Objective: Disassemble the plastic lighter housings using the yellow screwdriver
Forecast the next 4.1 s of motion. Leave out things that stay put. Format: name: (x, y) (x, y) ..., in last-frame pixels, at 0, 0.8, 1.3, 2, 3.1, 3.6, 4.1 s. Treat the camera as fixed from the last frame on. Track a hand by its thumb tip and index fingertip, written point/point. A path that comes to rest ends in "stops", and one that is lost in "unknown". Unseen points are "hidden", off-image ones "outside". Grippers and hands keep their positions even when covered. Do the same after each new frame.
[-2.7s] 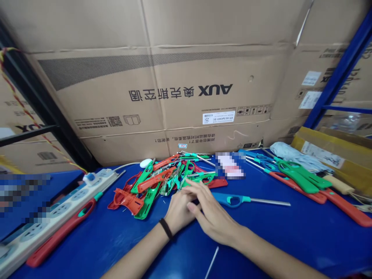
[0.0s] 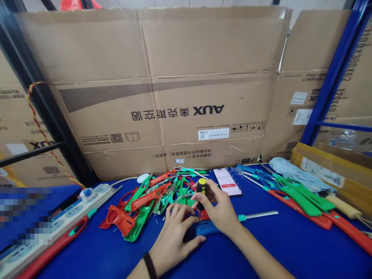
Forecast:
yellow and black screwdriver: (201, 195) (200, 198) (200, 198) (201, 203) (248, 193) (248, 196) (240, 204)
blue utility lighter: (227, 222) (233, 224) (234, 224) (248, 240) hidden hidden (90, 225)
right hand: (195, 194)/(195, 189) (195, 197)/(193, 193) (203, 188)/(190, 191) (202, 197)/(198, 194) (257, 170)/(254, 184) (256, 174)/(252, 185) (243, 180)/(242, 193)

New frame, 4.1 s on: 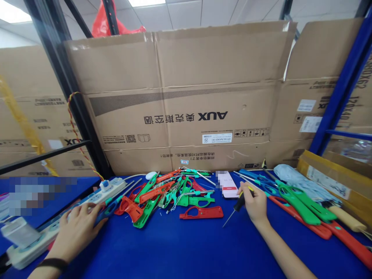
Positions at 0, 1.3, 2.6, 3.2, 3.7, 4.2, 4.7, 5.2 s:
yellow and black screwdriver: (238, 205) (223, 213) (238, 213) (239, 203) (241, 203) (245, 211) (237, 206) (249, 201)
metal lighter nozzle with wires: hidden (196, 193) (215, 211) (224, 195) (225, 196) (224, 212) (220, 204) (233, 198)
red lighter housing half: (202, 213) (202, 213) (202, 213) (207, 217) (215, 240) stops
green lighter housing half: hidden (188, 189) (188, 189) (188, 189) (188, 189) (185, 184) (208, 217) (197, 215)
left hand: (103, 212)/(104, 207) (183, 198)/(183, 197) (190, 211)/(196, 208) (194, 227)/(199, 224) (186, 205)/(191, 198) (173, 193)/(177, 195) (191, 216)/(196, 221) (180, 211)/(184, 213)
right hand: (241, 182)/(240, 195) (212, 215)/(216, 214) (228, 216)/(225, 213) (231, 203)/(227, 197) (234, 205)/(231, 201) (232, 220)/(234, 218) (224, 209)/(227, 206) (240, 204)/(239, 204)

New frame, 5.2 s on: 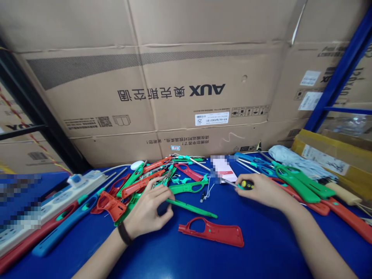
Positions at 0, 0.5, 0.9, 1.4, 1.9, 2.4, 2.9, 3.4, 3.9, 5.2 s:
yellow and black screwdriver: (248, 185) (258, 173) (260, 172) (252, 174) (252, 176) (244, 187) (240, 189) (241, 187) (253, 179) (250, 183)
metal lighter nozzle with wires: (230, 183) (239, 163) (242, 160) (232, 164) (233, 167) (224, 179) (224, 183) (223, 182) (231, 167) (227, 171)
red lighter housing half: (212, 232) (213, 232) (212, 238) (161, 165) stops
green lighter housing half: (192, 208) (192, 197) (192, 197) (192, 197) (199, 204) (226, 231) (219, 228) (219, 229) (220, 231) (204, 194)
green lighter housing half: (187, 187) (187, 187) (187, 187) (187, 187) (193, 191) (217, 212) (214, 208) (214, 208) (203, 200) (187, 187)
green lighter housing half: (129, 209) (129, 209) (129, 209) (129, 209) (129, 209) (129, 209) (129, 209) (129, 209) (129, 209) (108, 216)
left hand: (171, 204)/(176, 205) (193, 222)/(192, 206) (210, 252)/(219, 230) (161, 168)/(166, 163) (214, 222)/(210, 194) (233, 239)/(237, 214) (190, 224)/(194, 207) (201, 238)/(202, 219) (208, 233)/(208, 203) (89, 234)/(82, 235)
right hand: (238, 189)/(237, 189) (242, 170)/(241, 169) (242, 165)/(243, 166) (235, 170)/(235, 171) (235, 170)/(234, 172) (227, 186)/(227, 187) (226, 187)/(228, 190) (224, 185)/(224, 187) (233, 172)/(236, 171) (231, 177)/(231, 178)

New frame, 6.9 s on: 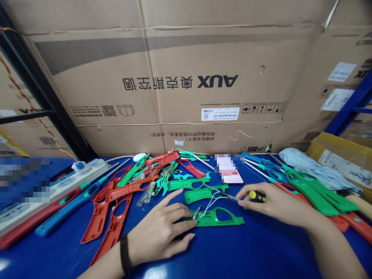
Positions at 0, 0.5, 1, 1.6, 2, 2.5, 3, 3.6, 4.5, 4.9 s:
yellow and black screwdriver: (258, 197) (260, 200) (226, 202) (225, 208) (222, 212) (221, 211) (218, 210) (218, 210) (223, 209) (221, 204)
metal lighter nozzle with wires: (234, 198) (239, 217) (264, 205) (262, 204) (259, 206) (257, 204) (256, 204) (256, 202) stops
green lighter housing half: (214, 219) (209, 221) (206, 223) (202, 221) (200, 220) (198, 220) (201, 216) (202, 216) (204, 216) (206, 217)
left hand: (196, 234)/(204, 227) (188, 225)/(189, 229) (190, 232)/(185, 232) (189, 229)/(182, 228) (189, 229)/(182, 229) (198, 232)/(199, 220) (198, 227)/(200, 226) (197, 225)/(201, 226) stops
right hand: (240, 201)/(238, 204) (245, 214)/(241, 204) (208, 209)/(212, 203) (208, 210)/(208, 210) (211, 219)/(208, 214) (212, 215)/(205, 215) (211, 214)/(201, 210) (212, 212)/(205, 213) (208, 209)/(208, 212) (206, 206)/(208, 207)

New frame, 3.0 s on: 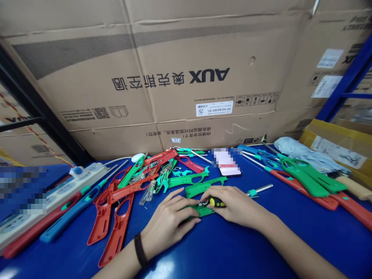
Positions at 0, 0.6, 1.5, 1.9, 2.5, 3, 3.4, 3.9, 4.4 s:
yellow and black screwdriver: (218, 202) (218, 203) (222, 201) (221, 197) (221, 197) (222, 202) (222, 203) (232, 198) (240, 191)
metal lighter nozzle with wires: (253, 193) (253, 192) (251, 191) (251, 191) (252, 189) (252, 190) (246, 185) (249, 184) (251, 184)
green lighter housing half: (202, 209) (203, 209) (205, 209) (207, 210) (207, 209) (206, 210) (206, 210) (209, 210) (209, 208)
right hand: (212, 207)/(202, 204) (212, 204)/(206, 206) (208, 202)/(208, 205) (207, 199)/(209, 201) (205, 202)/(207, 201) (209, 205)/(208, 206) (213, 206)/(209, 208) (218, 200)/(209, 200) (225, 208)/(217, 187)

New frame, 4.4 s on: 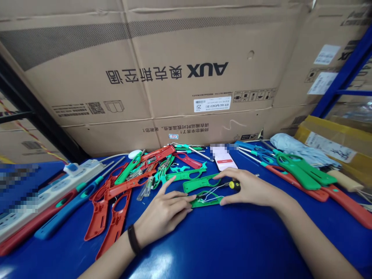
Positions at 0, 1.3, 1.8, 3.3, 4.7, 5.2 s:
yellow and black screwdriver: (236, 185) (229, 188) (232, 185) (240, 178) (225, 190) (224, 193)
metal lighter nozzle with wires: (247, 178) (219, 188) (222, 188) (223, 175) (239, 176) (238, 176)
green lighter housing half: (206, 201) (201, 198) (201, 198) (196, 199) stops
left hand: (192, 209)/(196, 211) (184, 207)/(190, 206) (184, 208)/(190, 207) (197, 207)/(197, 182) (195, 194)/(198, 189) (193, 193)/(197, 189)
right hand: (222, 202)/(214, 181) (216, 200)/(213, 189) (228, 193)/(220, 188) (217, 178)/(219, 177) (210, 203)/(205, 187) (207, 197)/(205, 192)

